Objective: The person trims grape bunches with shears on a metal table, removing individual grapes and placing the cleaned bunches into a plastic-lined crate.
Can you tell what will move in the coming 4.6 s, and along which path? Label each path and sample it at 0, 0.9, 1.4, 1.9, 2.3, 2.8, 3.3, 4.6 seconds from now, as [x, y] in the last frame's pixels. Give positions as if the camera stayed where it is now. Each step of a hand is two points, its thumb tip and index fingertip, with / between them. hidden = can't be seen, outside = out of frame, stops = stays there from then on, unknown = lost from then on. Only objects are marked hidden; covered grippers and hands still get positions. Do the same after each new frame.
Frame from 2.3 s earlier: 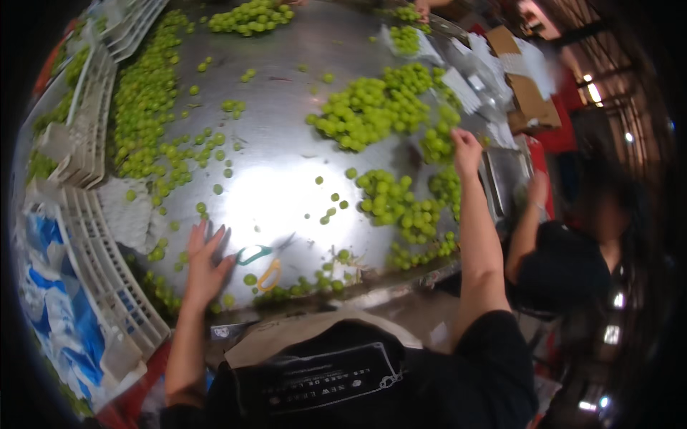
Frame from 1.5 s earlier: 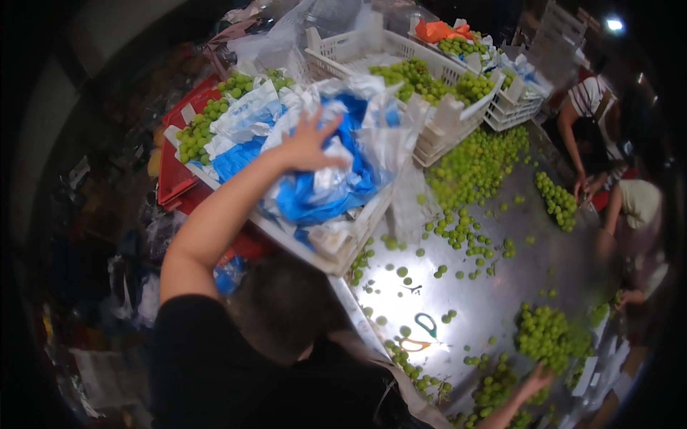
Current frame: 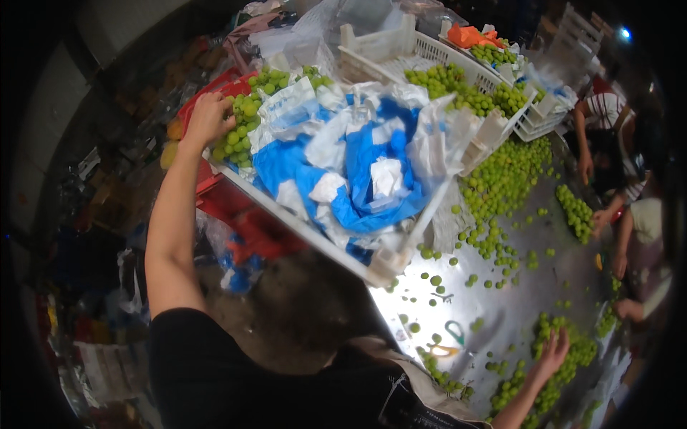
green grape bunch: [238, 127] [484, 262] [542, 301] [514, 319] [503, 322] [501, 312] [503, 312] [508, 306]
shears with yellow and green handles: [451, 341] [451, 341] [451, 341] [451, 341] [450, 344] [449, 337] [449, 342] [498, 308]
right hand: [557, 338]/[565, 329] [488, 344]/[501, 336] [510, 358]/[516, 354] [511, 341]/[514, 339] [516, 330]/[523, 333] [510, 329]/[526, 305] [509, 327]/[526, 312] [524, 311]/[535, 305]

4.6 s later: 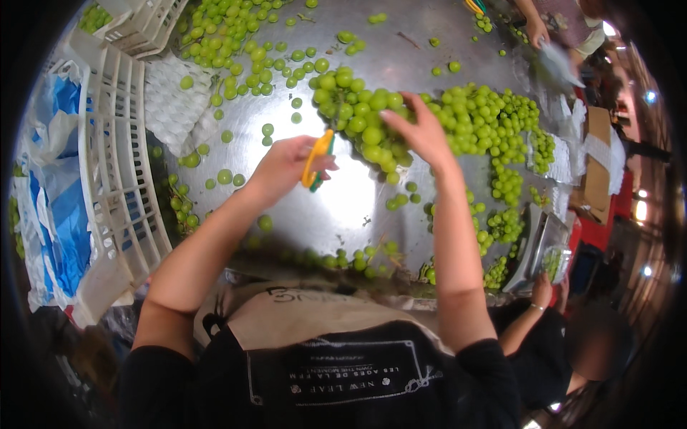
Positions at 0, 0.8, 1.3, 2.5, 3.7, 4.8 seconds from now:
green grape bunch: [363, 118] [320, 195] [317, 200] [313, 197] [326, 205] [310, 203]
shears with yellow and green handles: [320, 156] [277, 219] [273, 242] [309, 229] [269, 264] [266, 260]
left hand: [331, 161]/[330, 152] [290, 225]/[295, 205] [287, 246]/[295, 237] [324, 195]/[335, 207] [268, 274]/[274, 255] [279, 207]/[303, 183]
right hand: [385, 117]/[402, 96] [342, 209]/[348, 193] [351, 194]/[352, 184] [323, 280]/[308, 190] [352, 242]/[377, 176] [346, 251]/[385, 169]

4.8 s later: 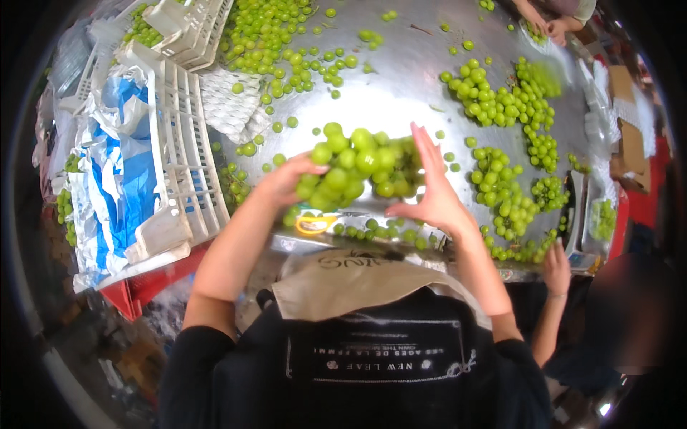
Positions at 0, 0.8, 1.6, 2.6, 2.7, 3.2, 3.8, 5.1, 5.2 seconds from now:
green grape bunch: [354, 164] [443, 135] [452, 127] [459, 116] [461, 114] [461, 110] [467, 111] [435, 145] [434, 146]
left hand: [327, 167]/[347, 152] [405, 199]/[397, 117] [422, 178]/[425, 158] [430, 168]/[413, 144] [430, 158]/[413, 135] [423, 147]/[415, 135] [334, 214]/[334, 197] [413, 158]/[404, 127] [416, 160]/[409, 127]
right hand: [391, 209]/[413, 127] [504, 130]/[437, 95] [509, 128]/[457, 95] [516, 127]/[472, 95] [516, 130]/[475, 95] [509, 133]/[479, 98] [514, 125]/[473, 96] [451, 156]/[455, 118] [449, 156]/[453, 119]

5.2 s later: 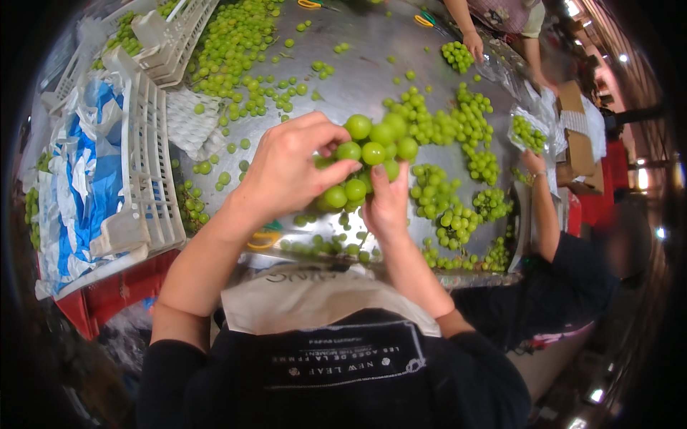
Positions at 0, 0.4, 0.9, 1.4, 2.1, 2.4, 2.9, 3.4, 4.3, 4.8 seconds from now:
green grape bunch: [368, 158] [380, 150] [386, 153] [394, 159] [393, 162] [387, 165] [377, 165] [383, 168] [398, 153] [399, 154]
shears with yellow and green handles: [268, 234] [268, 234] [273, 233] [274, 232] [344, 172] [331, 172] [318, 170] [312, 175] stops
left hand: [349, 166]/[344, 139] [280, 198]/[280, 189] [271, 229]/[274, 221] [266, 238]/[274, 223] [300, 174]/[325, 142] [296, 173]/[322, 146] [290, 175]/[317, 145] [289, 185]/[311, 149] [275, 195]/[293, 157] [277, 193]/[298, 156]
right hand: [380, 163]/[386, 135] [421, 152]/[385, 130] [433, 151]/[391, 134] [436, 158]/[396, 143] [432, 161]/[400, 142] [425, 162]/[395, 143] [414, 162]/[381, 146] [425, 161]/[384, 144] [435, 152]/[391, 141] [438, 157]/[399, 143]

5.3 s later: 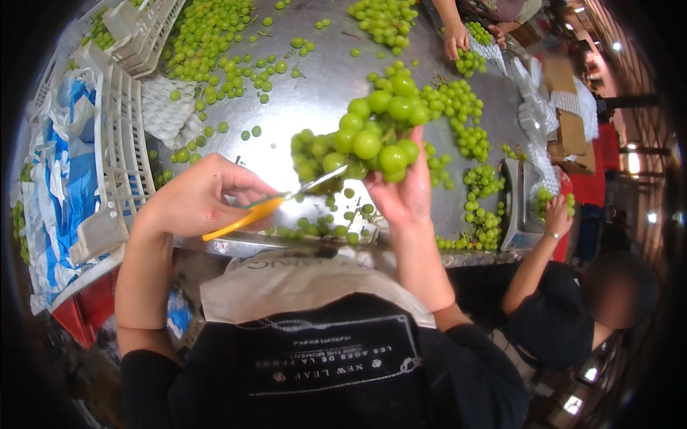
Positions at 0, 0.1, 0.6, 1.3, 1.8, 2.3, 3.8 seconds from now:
green grape bunch: [380, 131] [378, 131] [374, 131] [374, 133] [369, 138] [397, 139] [306, 124]
left hand: [258, 223]/[279, 197] [258, 225]/[280, 199] [255, 225]/[285, 199] [268, 213]/[291, 204] [266, 230]/[292, 208] [267, 212]/[269, 202] [270, 100]/[321, 97]
right hand: [424, 127]/[388, 109] [423, 127]/[387, 109] [416, 126]/[381, 109] [418, 128]/[383, 111] [413, 133]/[375, 113] [438, 141]/[397, 115] [387, 150]/[394, 105]

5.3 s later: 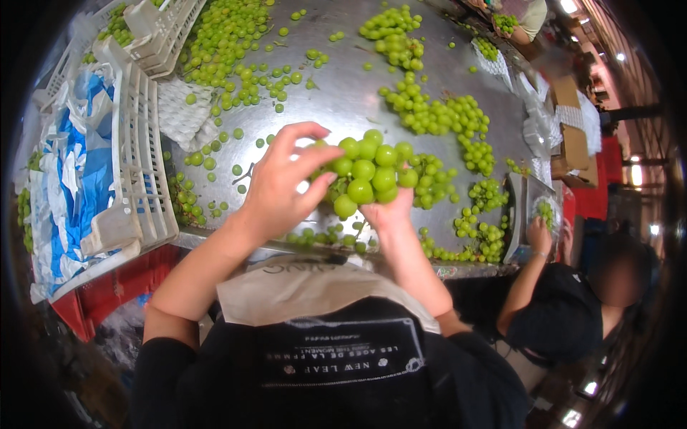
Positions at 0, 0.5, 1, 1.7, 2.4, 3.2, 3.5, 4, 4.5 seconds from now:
green grape bunch: [368, 172] [366, 186] [368, 186] [378, 183] [379, 170] [387, 153] [383, 174] [352, 207] [323, 146]
left hand: [327, 177]/[337, 155] [321, 196]/[331, 181] [326, 199]/[335, 183] [336, 179]/[344, 152] [330, 201]/[340, 173] [371, 198]/[347, 127] [359, 183]/[363, 135] [351, 187]/[350, 162] [300, 117]/[337, 122]
right hand: [402, 155]/[376, 143] [406, 150]/[363, 139] [409, 149]/[365, 142] [422, 145]/[372, 136] [438, 150]/[399, 137] [456, 189]/[415, 130] [439, 152]/[391, 128] [389, 159]/[343, 155] [429, 152]/[378, 142]

